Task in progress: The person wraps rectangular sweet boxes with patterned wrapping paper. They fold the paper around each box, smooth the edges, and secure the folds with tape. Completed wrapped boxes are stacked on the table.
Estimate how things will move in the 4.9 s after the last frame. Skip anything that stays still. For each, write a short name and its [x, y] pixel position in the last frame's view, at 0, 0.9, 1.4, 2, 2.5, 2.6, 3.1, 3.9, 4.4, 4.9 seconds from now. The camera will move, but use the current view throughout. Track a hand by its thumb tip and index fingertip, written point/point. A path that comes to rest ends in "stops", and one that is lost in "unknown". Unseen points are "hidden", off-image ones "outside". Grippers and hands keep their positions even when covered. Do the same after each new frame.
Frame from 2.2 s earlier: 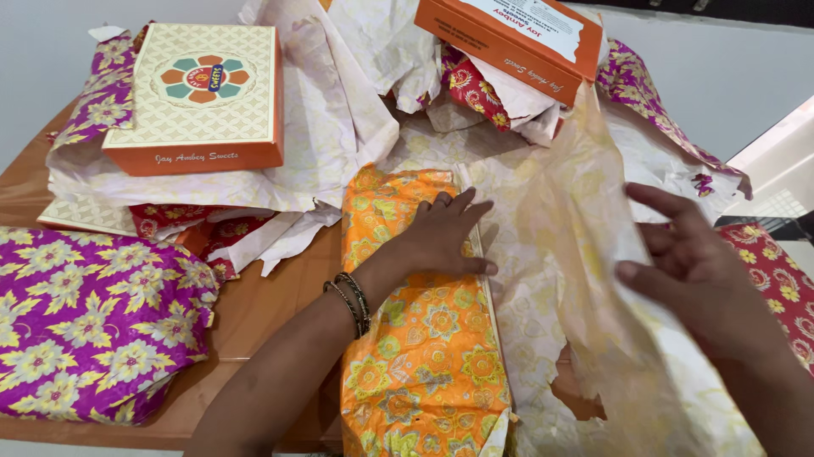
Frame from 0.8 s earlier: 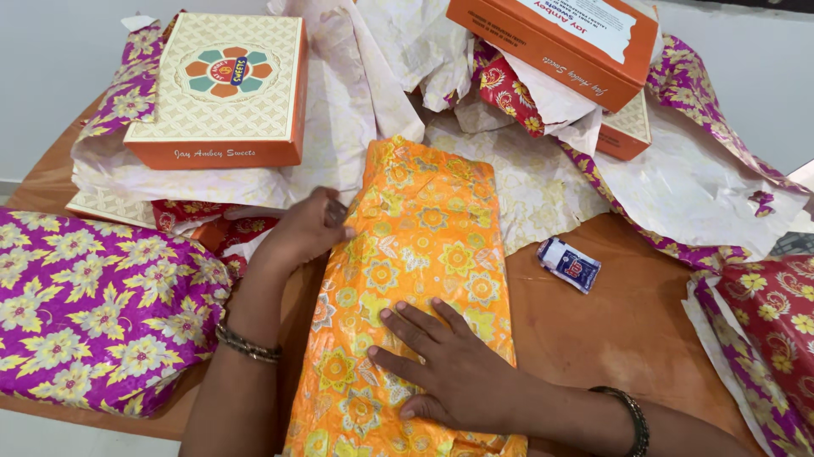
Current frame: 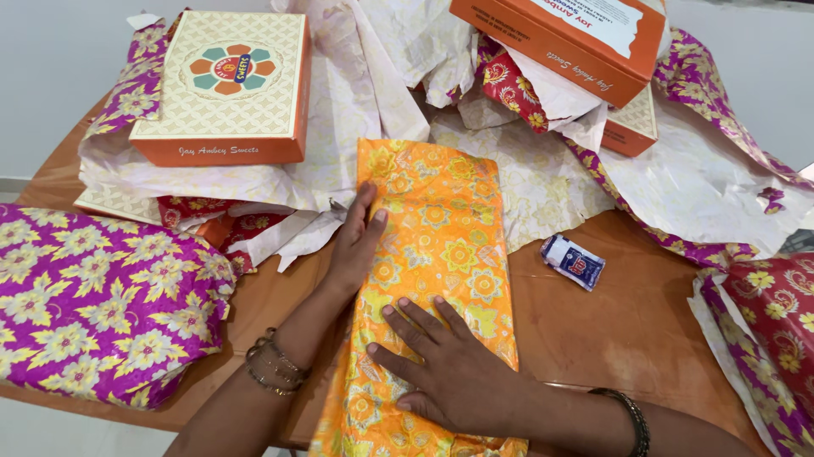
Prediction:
sweet box in orange floral wrapping paper: [430, 305] [438, 312] [393, 266] [452, 308] [454, 312] [455, 309] [453, 304] [452, 300] [449, 298] [441, 306]
small blue packet: [574, 261] [574, 261] [574, 261] [574, 261] [574, 261] [574, 261] [583, 233] [471, 207] [512, 215] [496, 219]
left hand: [386, 213]/[380, 185] [379, 287]/[379, 267] [428, 278]/[383, 147] [514, 348]/[494, 287] [503, 320]/[517, 265] [500, 320]/[516, 267] [501, 323]/[522, 276] [498, 330]/[520, 280] [499, 327]/[520, 276] [470, 241]/[486, 210]
right hand: [399, 408]/[372, 349] [402, 419]/[376, 361] [531, 298]/[484, 200] [487, 243]/[504, 263] [534, 223]/[548, 223] [565, 240]/[582, 226] [580, 225]/[591, 219] [485, 208]/[472, 209] [531, 211]/[505, 209] [508, 219]/[493, 215]

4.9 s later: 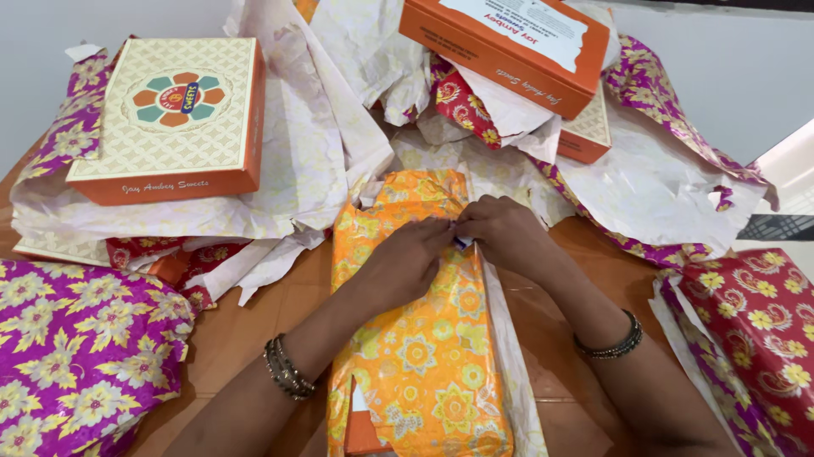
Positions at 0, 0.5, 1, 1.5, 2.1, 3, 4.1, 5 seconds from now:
small blue packet: [460, 237] [480, 271] [489, 362] [447, 437] [488, 376] [537, 303] stops
left hand: [438, 260]/[452, 228] [453, 274]/[466, 235] [451, 275]/[466, 235] [454, 275]/[467, 234] [453, 274]/[465, 235] [456, 276]/[447, 217] [460, 277]/[441, 214] [362, 205]/[344, 218]
right hand: [474, 236]/[459, 233] [490, 273]/[474, 263] [503, 363]/[498, 364] [469, 444]/[440, 432] [519, 378]/[499, 374] [477, 240]/[483, 202] [461, 205]/[470, 189] [438, 219]/[444, 227]

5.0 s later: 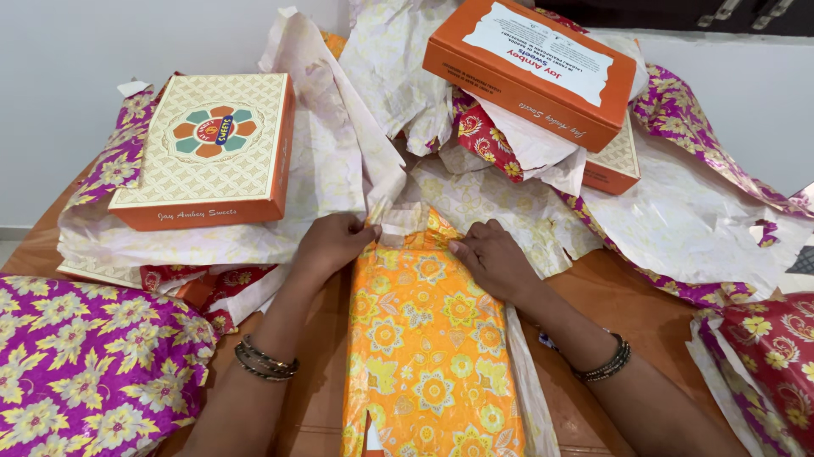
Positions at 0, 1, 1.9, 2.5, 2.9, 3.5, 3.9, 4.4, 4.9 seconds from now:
sweet box in orange floral wrapping paper: [430, 345] [428, 345] [431, 344] [433, 360] [432, 369] [434, 384] [470, 397] [447, 367] [468, 380]
left hand: [379, 230]/[360, 242] [364, 213]/[357, 225] [383, 232]/[375, 208] [381, 266]/[382, 262] [396, 278]/[384, 263] [397, 273]/[397, 248] [351, 314]/[337, 280] outside/[390, 451] outside/[429, 441]
right hand: [454, 246]/[460, 253] [456, 246]/[462, 254] [456, 250]/[455, 239] [462, 257]/[451, 249] [479, 289]/[453, 271] [453, 339]/[464, 275] [430, 311]/[407, 271] [371, 382]/[344, 411] outside

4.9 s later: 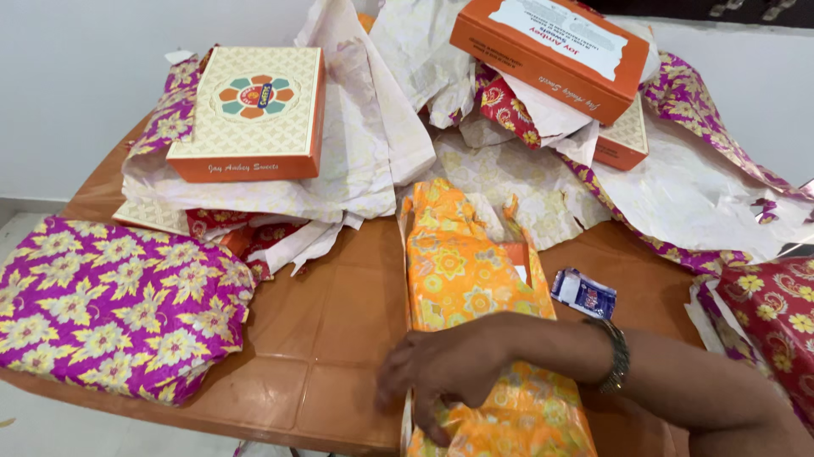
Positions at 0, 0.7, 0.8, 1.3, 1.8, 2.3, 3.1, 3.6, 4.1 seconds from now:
sweet box in orange floral wrapping paper: [483, 324] [481, 314] [480, 315] [481, 317] [482, 324] [482, 325] [484, 326] [483, 332] [476, 338]
left hand: [431, 411]/[445, 385] [377, 307]/[376, 280] [391, 300]/[385, 268] [428, 262]/[426, 231] [431, 252]/[429, 243] [434, 243]/[427, 247] [435, 245]/[428, 247] [430, 249]/[441, 239] [450, 282]/[460, 251]
right hand: [459, 416]/[435, 447] [457, 406]/[403, 325] [455, 406]/[401, 319] [438, 293]/[440, 236] [522, 234]/[522, 235] [502, 242]/[504, 207] [495, 240]/[488, 227] [505, 243]/[492, 241] [523, 271]/[500, 271]

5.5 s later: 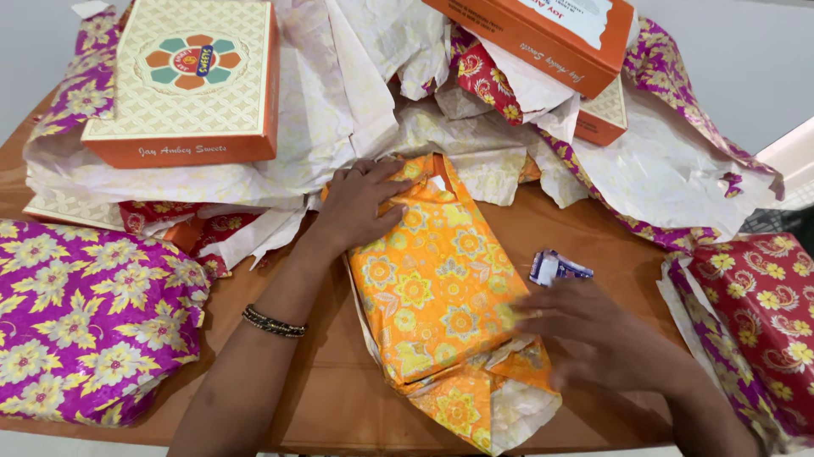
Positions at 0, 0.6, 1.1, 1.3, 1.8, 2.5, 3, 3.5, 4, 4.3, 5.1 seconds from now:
sweet box in orange floral wrapping paper: [439, 282] [428, 272] [435, 276] [432, 276] [467, 180] [467, 191] [477, 197] [480, 204] [483, 204] [487, 207] [486, 210]
left hand: [403, 212]/[407, 185] [403, 211]/[408, 187] [405, 216]/[410, 189] [401, 224]/[405, 194] [269, 125]/[358, 141] [368, 166]/[364, 157] [363, 172]/[376, 158] [354, 178]/[373, 157] [342, 149]/[367, 144] [351, 147]/[384, 141] [345, 169]/[379, 152]
right hand: [555, 382]/[529, 323] [488, 327]/[489, 315] [465, 375]/[454, 337] [469, 360]/[454, 337] [629, 193]/[632, 156] [571, 189]/[611, 149] [623, 184]/[587, 155] [633, 169]/[600, 164] [632, 185]/[616, 174] [627, 187]/[624, 173] [676, 183]/[605, 162]

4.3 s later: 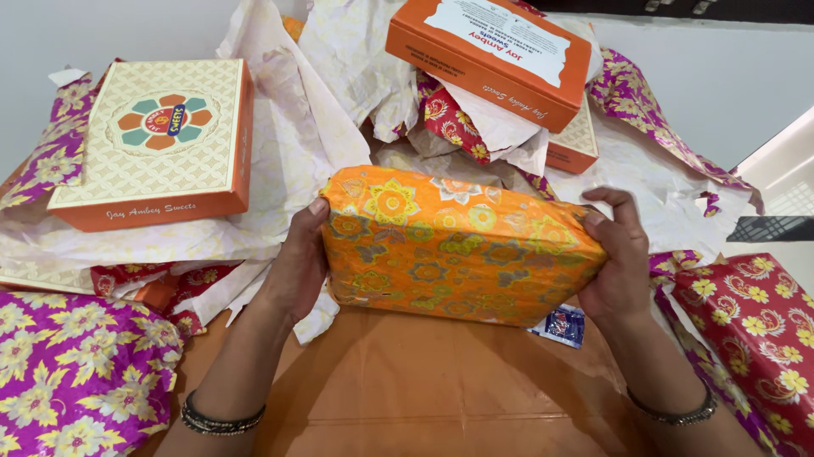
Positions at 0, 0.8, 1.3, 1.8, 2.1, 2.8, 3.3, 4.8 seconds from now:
sweet box in orange floral wrapping paper: [458, 248] [457, 250] [455, 245] [441, 226] [444, 231] [182, 261] outside outside
purple floral wrapping sheet with white back: [261, 203] [261, 203] [261, 203] [261, 203] [261, 203] [261, 203] [261, 203] [250, 190]
left hand: [316, 200]/[353, 188] [313, 220]/[350, 198] [356, 238]/[357, 211] [359, 227]/[342, 229] [348, 224]/[343, 224] outside outside [68, 157]/[52, 177]
right hand: [594, 220]/[590, 206] [639, 215]/[570, 196] [617, 224]/[563, 194] [545, 218]/[516, 222] [555, 226]/[537, 218] [348, 269]/[329, 271] [67, 330]/[85, 320] [325, 176]/[345, 160]

